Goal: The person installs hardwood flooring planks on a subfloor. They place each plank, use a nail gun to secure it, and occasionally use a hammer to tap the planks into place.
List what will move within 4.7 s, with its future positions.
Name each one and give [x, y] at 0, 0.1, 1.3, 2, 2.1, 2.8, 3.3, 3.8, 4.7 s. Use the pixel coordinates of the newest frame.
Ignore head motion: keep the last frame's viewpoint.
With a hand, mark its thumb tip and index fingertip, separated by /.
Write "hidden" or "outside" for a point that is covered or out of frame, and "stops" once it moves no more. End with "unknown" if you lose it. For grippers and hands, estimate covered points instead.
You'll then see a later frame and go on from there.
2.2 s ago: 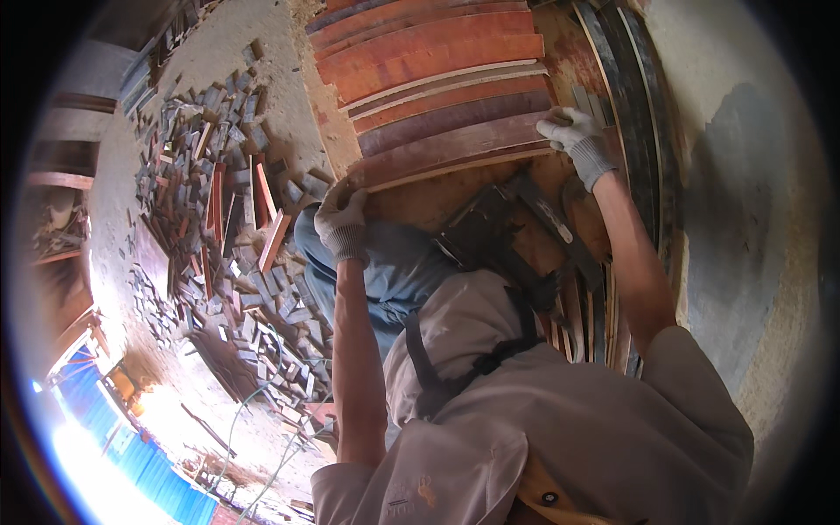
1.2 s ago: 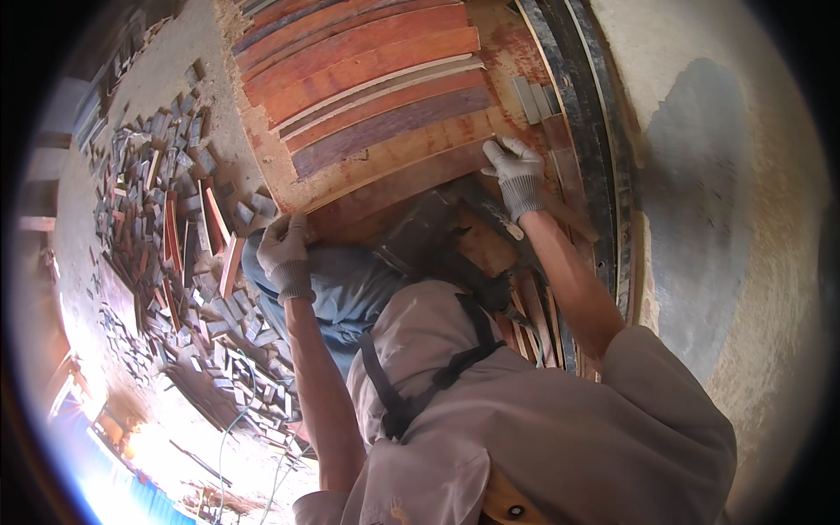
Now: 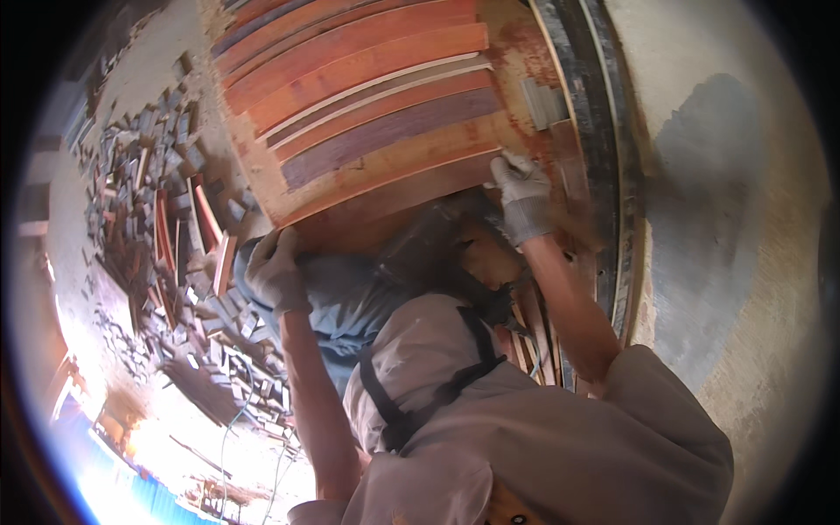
pneumatic nail gun: [444, 256] [444, 256] [444, 256] [444, 256] [444, 256] [562, 256] [571, 194] [577, 194] [524, 200]
reddish-brown plank pair: [391, 197] [394, 196] [389, 196] [405, 190] stops
left hand: [290, 230]/[282, 228] [289, 231]/[281, 229] [288, 228]/[279, 232] [400, 179]/[394, 178] stops
right hand: [499, 158]/[501, 148] [498, 158]/[500, 148] [489, 152]/[492, 148] [492, 157]/[496, 152] [503, 184]/[513, 164] [534, 301]/[539, 274] [555, 227]/[559, 253] [562, 230]/[548, 226] [516, 244]/[510, 261]

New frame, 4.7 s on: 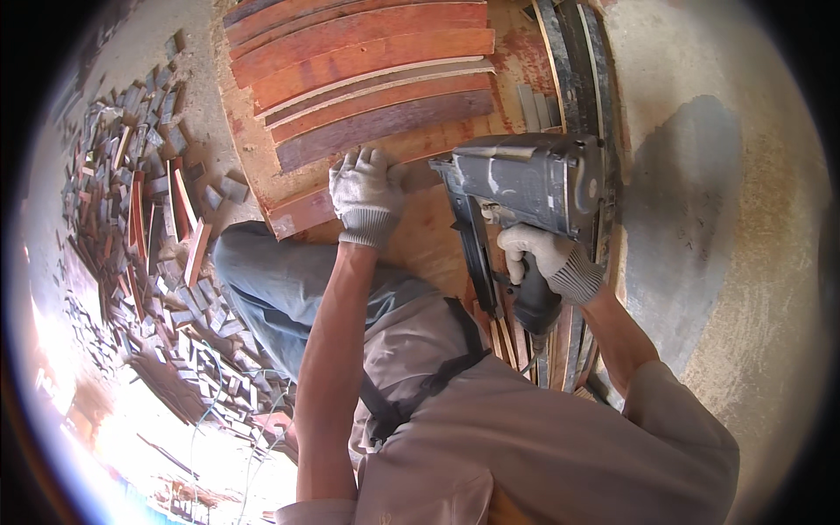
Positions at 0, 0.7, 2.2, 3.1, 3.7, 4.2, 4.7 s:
pneumatic nail gun: [520, 197] [514, 213] [470, 249] [487, 262] [432, 266] stops
reddish-brown plank pair: [400, 179] [385, 179] [444, 162] [391, 178] hidden hidden hidden
orange-red plank: [378, 100] [378, 100] [378, 100] [378, 100] [378, 100] [380, 140] [391, 169]
purple-faced plank: [383, 123] [383, 123] [383, 123] [383, 123] [383, 123] [388, 166] [392, 187]
left hand: [399, 167]/[390, 166] [281, 205]/[278, 222] [370, 218]/[365, 202] [294, 211]/[298, 208] [238, 199]/[215, 182] [295, 180]/[267, 164] [295, 214]/[281, 193]
right hand: [510, 238]/[503, 254] [502, 235]/[512, 259] [460, 271]/[470, 290] [478, 294]/[489, 252] [479, 111]/[499, 86] [473, 135]/[489, 113] [491, 150]/[498, 123]

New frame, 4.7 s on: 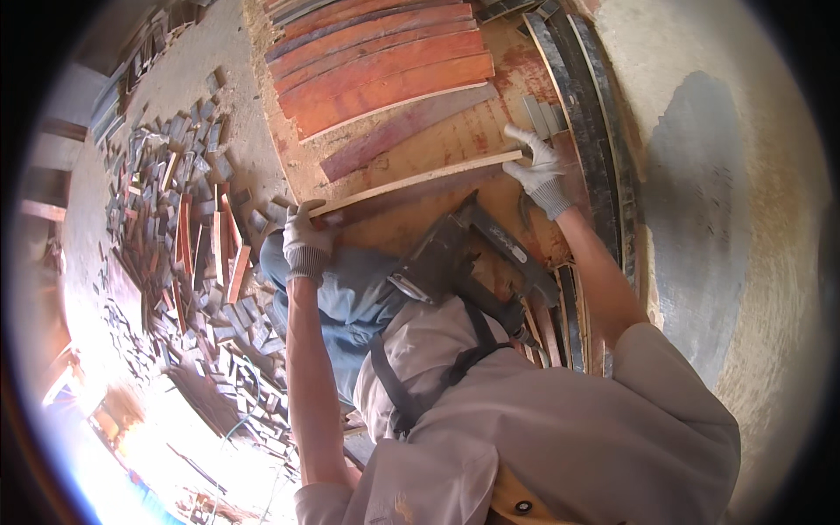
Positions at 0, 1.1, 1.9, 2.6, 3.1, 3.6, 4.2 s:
orange-red plank: [417, 181] [447, 200] [404, 195] [414, 192] [398, 189] [408, 201] [412, 201]
purple-faced plank: [420, 197] [399, 189] [395, 177] [399, 175] hidden hidden hidden
left hand: [334, 224]/[321, 206] [314, 213]/[303, 204] [327, 226]/[299, 196] [301, 200]/[285, 191] [297, 207]/[291, 204] [316, 224]/[302, 220] [315, 231]/[301, 226]
right hand: [505, 158]/[509, 133] [552, 175]/[547, 163] [497, 167]/[488, 146] [517, 163]/[513, 158] [492, 157]/[490, 153] [497, 170]/[499, 165] [498, 171]/[501, 166]

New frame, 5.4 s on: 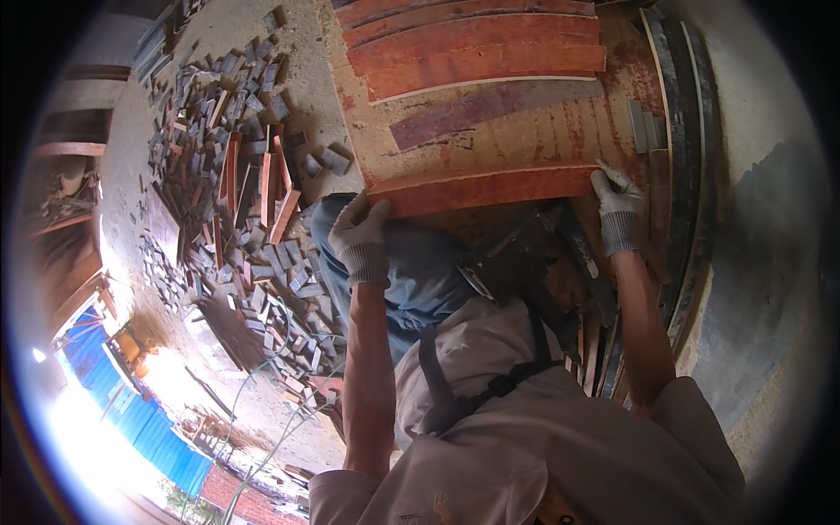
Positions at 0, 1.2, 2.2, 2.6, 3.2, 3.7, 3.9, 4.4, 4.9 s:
pneumatic nail gun: [522, 260] [522, 260] [530, 257] [654, 241] [655, 230] [635, 225] [613, 221] [614, 223] [612, 248]
orange-red plank: [483, 189] [484, 185] [502, 183] [508, 184] [504, 183] [501, 183] [503, 183] [482, 186] [542, 180]
left hand: [383, 202]/[368, 191] [373, 200]/[360, 191] [493, 172]/[483, 173] [495, 171]/[486, 171] [495, 174]/[485, 174] [498, 173]/[484, 172] [497, 172]/[484, 171] [393, 169]/[355, 182] [472, 205]/[460, 193]
right hand: [596, 169]/[598, 160] [587, 172]/[589, 163] [520, 293]/[556, 251] [627, 278]/[627, 296] [633, 268]/[631, 289] [614, 267]/[612, 289] [598, 266]/[597, 288] [596, 263]/[603, 288] [588, 284]/[590, 307]

